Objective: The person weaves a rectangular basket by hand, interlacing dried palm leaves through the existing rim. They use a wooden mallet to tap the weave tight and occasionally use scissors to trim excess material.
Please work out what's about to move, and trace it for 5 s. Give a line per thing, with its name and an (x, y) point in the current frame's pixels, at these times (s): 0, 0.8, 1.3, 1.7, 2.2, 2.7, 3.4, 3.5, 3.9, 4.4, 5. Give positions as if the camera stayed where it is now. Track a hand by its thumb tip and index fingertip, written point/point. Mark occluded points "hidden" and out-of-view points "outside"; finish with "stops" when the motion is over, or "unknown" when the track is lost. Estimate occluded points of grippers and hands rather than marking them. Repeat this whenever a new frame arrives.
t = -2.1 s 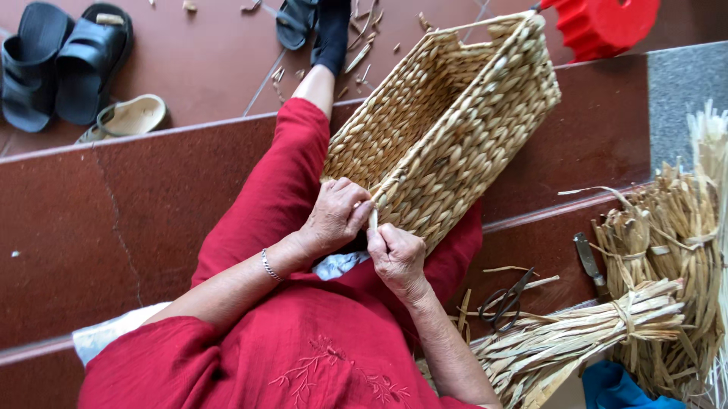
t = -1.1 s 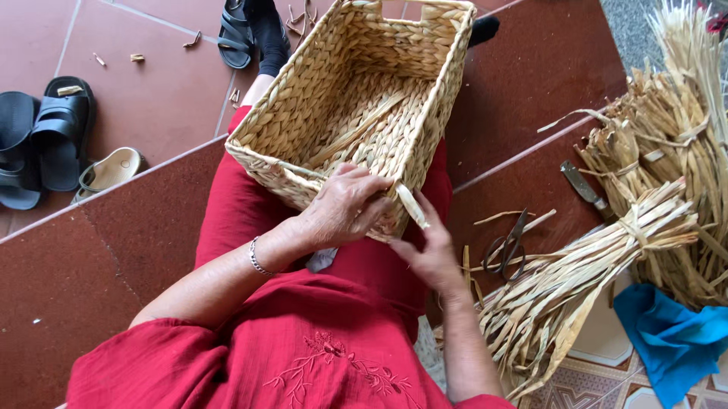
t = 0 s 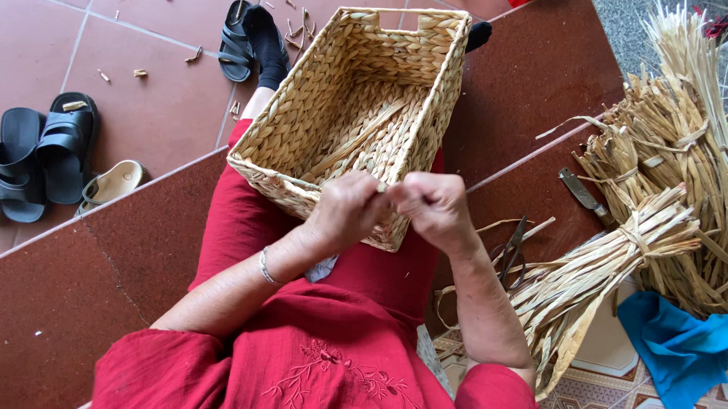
rectangular woven basket: (355, 123) (355, 125) (355, 125) (355, 125) (360, 125) (356, 124) (354, 124) (354, 125) (352, 125) (349, 106) (353, 109)
left hand: (393, 194)/(375, 194) (371, 195)/(376, 189) (381, 194)/(382, 187) (372, 204)/(372, 195) (379, 203)/(380, 200) (379, 205)/(379, 200) (375, 209)/(376, 187) (380, 217)/(377, 187) (384, 219)/(377, 204) (340, 198)/(341, 183) (321, 173)/(308, 175)
right hand: (397, 188)/(404, 207) (387, 208)/(387, 182) (391, 210)/(399, 178) (393, 210)/(399, 203) (396, 211)/(397, 201) (393, 212)/(394, 204) (392, 211)/(394, 208) (392, 211)/(394, 213) (410, 218)/(405, 229) (350, 203)/(343, 219) (418, 227)/(413, 227)

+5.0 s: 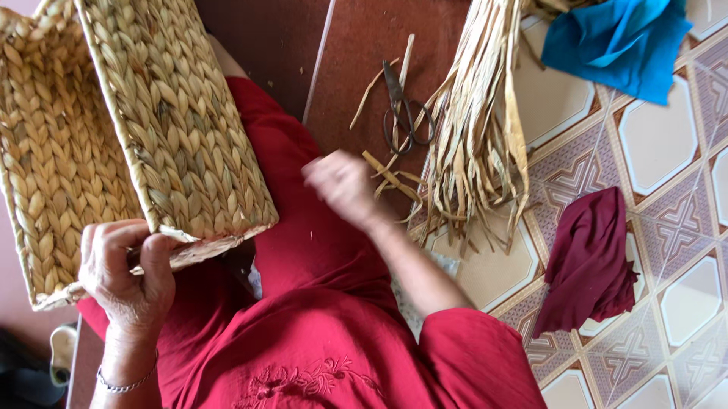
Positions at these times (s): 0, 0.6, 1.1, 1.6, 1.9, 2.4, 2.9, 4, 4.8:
rectangular woven basket: (131, 136) (133, 148) (130, 149) (123, 147) (124, 151) (120, 171) stops
dark metal scissors: (399, 110) (395, 108) (342, 163) (348, 174) (348, 174) (348, 174) (348, 174) (348, 174) hidden
long dried palm leaf strip: (392, 180) (392, 180) (392, 180) (411, 162) (469, 155) (355, 158) (316, 178) (333, 183) (225, 232)
left hand: (158, 231)/(149, 244) (140, 239)/(137, 249) (121, 245)/(120, 253) (138, 225)/(135, 236) (169, 222)/(152, 224) (318, 226)/(322, 225) (284, 258)/(290, 260) (251, 252)/(244, 255) (225, 249)/(212, 253)
right hand: (313, 170)/(310, 173) (405, 124)/(409, 109) (344, 187)/(348, 181) (408, 169)/(408, 169) (483, 144)/(475, 142) (354, 167)/(338, 159) (351, 106)/(347, 111) (446, 72)/(434, 73) (308, 189)/(309, 191)

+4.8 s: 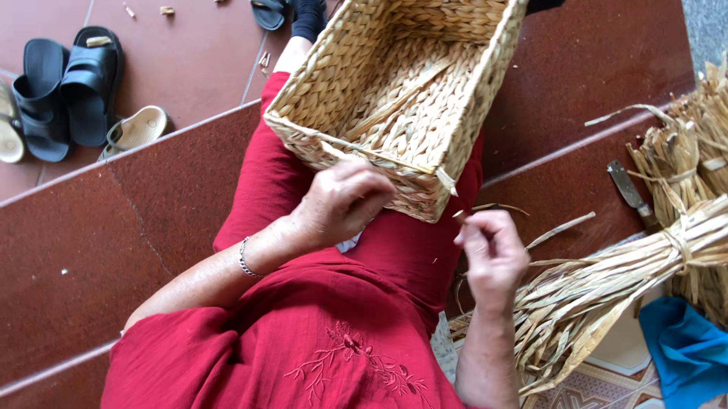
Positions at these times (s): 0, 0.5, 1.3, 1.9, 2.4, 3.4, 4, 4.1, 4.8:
rectangular woven basket: (396, 93) (400, 91) (396, 89) (396, 82) (396, 81) (401, 78) (403, 75) (403, 76) (399, 82)
long dried palm leaf strip: (427, 195) (424, 171) (420, 174) (429, 168) (433, 166) (489, 199) (408, 217) (392, 218) (352, 197)
left hand: (392, 199)/(389, 193) (409, 158)/(410, 156) (413, 169)/(417, 163) (416, 164)/(421, 160) (415, 156)/(413, 157) (429, 173)/(439, 142) (425, 187)/(437, 168) (420, 185)/(430, 167) (413, 162)/(412, 155)
right hand: (465, 222)/(465, 224) (444, 169)/(442, 172) (430, 169)/(437, 174) (436, 163)/(436, 168) (445, 169)/(444, 167) (463, 189)/(475, 192) (411, 239)/(403, 219) (412, 248)/(405, 239) (451, 247)/(477, 241)

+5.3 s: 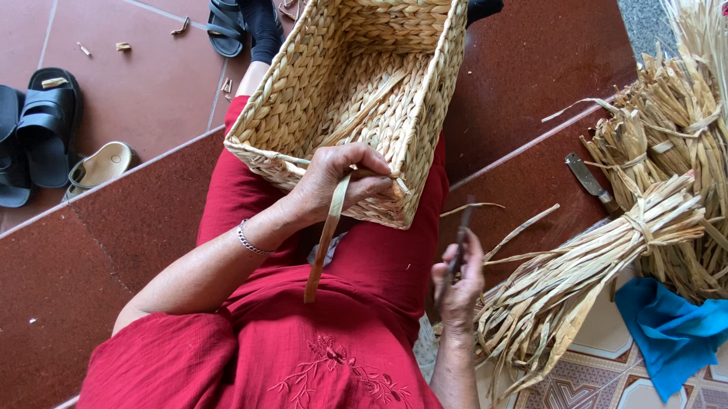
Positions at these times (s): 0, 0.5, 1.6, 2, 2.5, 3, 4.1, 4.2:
rectangular woven basket: (353, 100) (352, 99) (353, 99) (353, 98) (358, 96) (372, 84) (378, 88) (378, 89)
dark metal scissors: (460, 250) (414, 220) (411, 223) (483, 233) hidden hidden (484, 244) (484, 244)
long dried palm leaf strip: (333, 216) (338, 220) (336, 220) (317, 213) (323, 212) (331, 205) (383, 101) (391, 98)
left hand: (388, 185)/(385, 173) (391, 186)/(384, 172) (390, 190)/(378, 181) (377, 185)/(380, 175) (379, 176)/(389, 166) (391, 171)/(410, 166) (320, 33)/(314, 25) (347, 40)/(347, 43)
right hand: (439, 264)/(461, 231) (384, 248)/(426, 200) (401, 239)/(431, 203) (467, 233)/(494, 225) (439, 225)/(452, 213) (447, 180)/(444, 187) (423, 185)/(452, 180) (423, 186)/(453, 181)

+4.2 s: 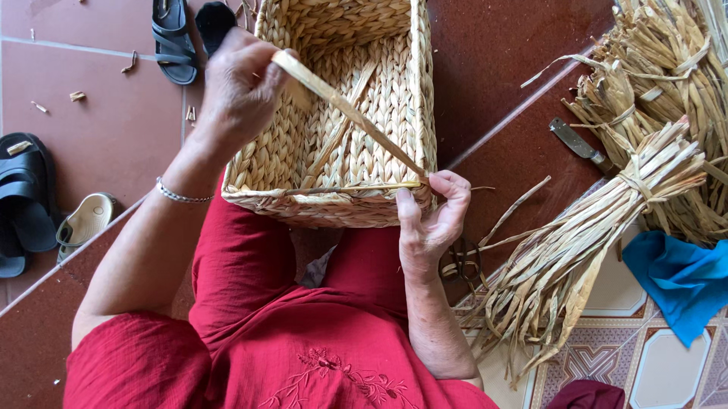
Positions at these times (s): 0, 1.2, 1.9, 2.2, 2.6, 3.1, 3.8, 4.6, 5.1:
long dried palm leaf strip: (350, 111) (435, 87) (467, 88) (444, 79) (464, 84) (403, 169) (395, 245) (417, 232) (419, 226)
left hand: (293, 60)/(294, 62) (410, 181)/(411, 167) (413, 182)/(416, 174) (411, 178)/(415, 167) (416, 172)/(415, 172) (408, 188)/(418, 153) (399, 187)/(405, 180) (397, 197)/(395, 194) (329, 164)/(324, 127)
right hand: (402, 194)/(431, 184) (409, 197)/(452, 187) (403, 194)/(424, 193) (400, 194)/(421, 192) (400, 193)/(412, 193) (401, 260)/(406, 269) (395, 313)/(398, 310) (417, 239)/(419, 268) (456, 241)/(440, 222)

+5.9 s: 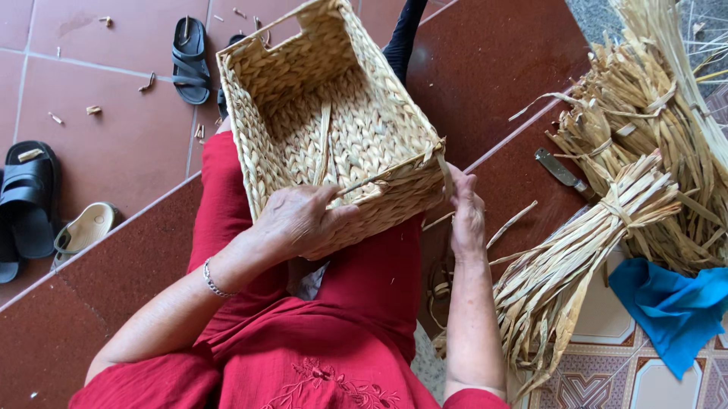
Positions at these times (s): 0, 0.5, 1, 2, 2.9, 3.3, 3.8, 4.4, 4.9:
long dried palm leaf strip: (445, 176) (435, 151) (427, 153) (426, 167) (383, 71) (398, 83) (413, 90) (422, 97) (431, 104)
left hand: (353, 211)/(333, 198) (391, 176)/(396, 154) (409, 168)/(405, 140) (421, 120)/(422, 125) (354, 26)/outside (365, 58)/(376, 92) (409, 149)/(410, 137) (413, 148)/(419, 144) (415, 154)/(416, 149)
right hand: (471, 179)/(442, 161) (442, 159)/(453, 130) (427, 165)/(437, 147) (466, 129)/(443, 140) (428, 176)/(422, 161) (434, 174)/(420, 159) (429, 180)/(417, 162) (430, 187)/(416, 165) (424, 179)/(423, 167)

